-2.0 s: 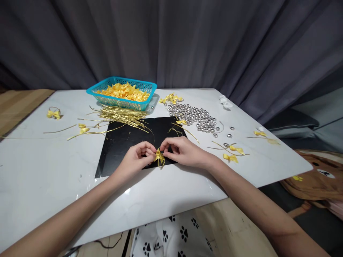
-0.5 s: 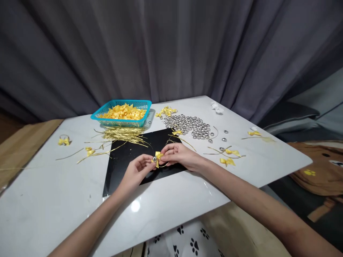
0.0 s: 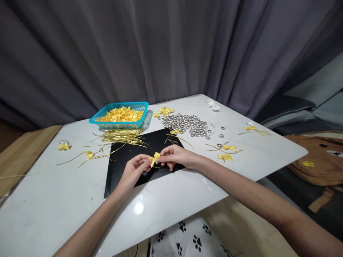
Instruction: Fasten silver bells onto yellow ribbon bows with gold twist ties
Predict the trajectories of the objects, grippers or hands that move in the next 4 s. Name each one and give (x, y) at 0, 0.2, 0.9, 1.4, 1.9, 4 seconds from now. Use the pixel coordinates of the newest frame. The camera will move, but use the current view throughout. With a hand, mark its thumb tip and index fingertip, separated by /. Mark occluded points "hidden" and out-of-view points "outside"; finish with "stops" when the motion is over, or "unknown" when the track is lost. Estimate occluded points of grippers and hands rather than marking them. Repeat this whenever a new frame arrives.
right hand: (157, 160)/(158, 162) (158, 157)/(158, 158) (153, 162)/(156, 163) (158, 153)/(160, 161) (156, 157)/(158, 161) unknown

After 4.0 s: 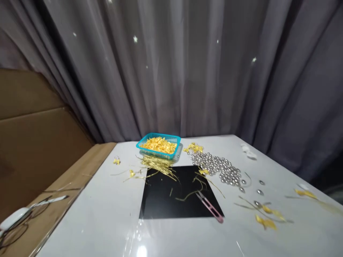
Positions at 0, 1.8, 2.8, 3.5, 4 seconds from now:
yellow ribbon bow with silver bell and gold tie: (204, 172) (199, 165) (185, 180) (182, 184) (178, 188)

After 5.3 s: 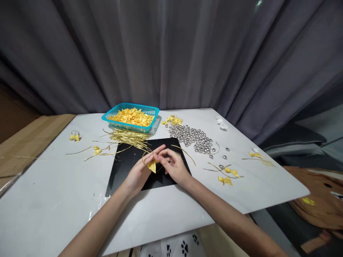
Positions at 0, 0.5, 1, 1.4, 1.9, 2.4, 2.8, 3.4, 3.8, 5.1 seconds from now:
yellow ribbon bow with silver bell and gold tie: (152, 165) (162, 153) (158, 154) (159, 154) (159, 152) (158, 154) (160, 150) (162, 149) hidden (160, 161)
left hand: (156, 155)/(159, 160) (155, 155)/(154, 153) (156, 154)/(154, 159) (158, 156)/(156, 156) (154, 155)/(155, 155) (155, 156)/(154, 154) (154, 153)/(154, 155) (152, 156)/(151, 149) (154, 154)/(153, 150) (155, 155)/(153, 154)
right hand: (157, 157)/(158, 158) (167, 148)/(170, 152) (165, 150)/(167, 154) (164, 150)/(166, 153) (165, 148)/(165, 153) (163, 152)/(164, 157) (163, 149)/(165, 154) (166, 152)/(166, 149) (163, 155)/(164, 149) (161, 153)/(160, 151)

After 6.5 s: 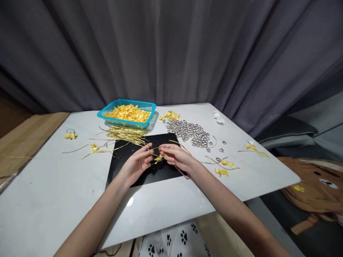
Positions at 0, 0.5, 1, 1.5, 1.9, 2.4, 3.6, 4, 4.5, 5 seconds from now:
yellow ribbon bow with silver bell and gold tie: (159, 158) (158, 154) (157, 154) (154, 158) (155, 160) (156, 160) (157, 149) (159, 153) (156, 160) (154, 160)
left hand: (152, 152)/(153, 144) (155, 151)/(154, 150) (157, 151)/(154, 152) (152, 151)/(152, 151) (154, 152)/(156, 153) (153, 152)/(154, 152) (150, 151)/(150, 153) (152, 155)/(151, 159) (154, 152)/(151, 156) (153, 150)/(150, 153)

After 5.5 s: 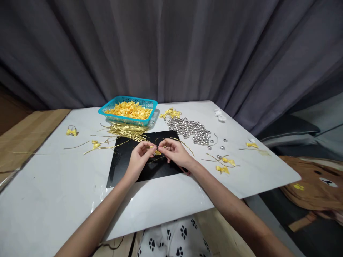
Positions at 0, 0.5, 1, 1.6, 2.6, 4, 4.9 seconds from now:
left hand: (157, 147)/(153, 148) (162, 154)/(157, 152) (160, 151)/(155, 148) (158, 151)/(154, 147) (162, 156)/(157, 152) (161, 155)/(156, 152) (160, 153)/(155, 151)
right hand: (158, 149)/(159, 149) (165, 149)/(162, 146) (162, 150)/(161, 148) (166, 143)/(163, 142) (170, 136)/(168, 140) (167, 141)/(166, 141) (167, 142)/(168, 142)

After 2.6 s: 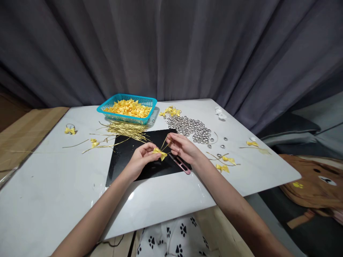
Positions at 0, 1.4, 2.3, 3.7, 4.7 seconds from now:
right hand: (169, 134)/(167, 139) (166, 139)/(166, 139) (167, 140)/(168, 140) (169, 139)/(169, 139) (164, 146)/(167, 147)

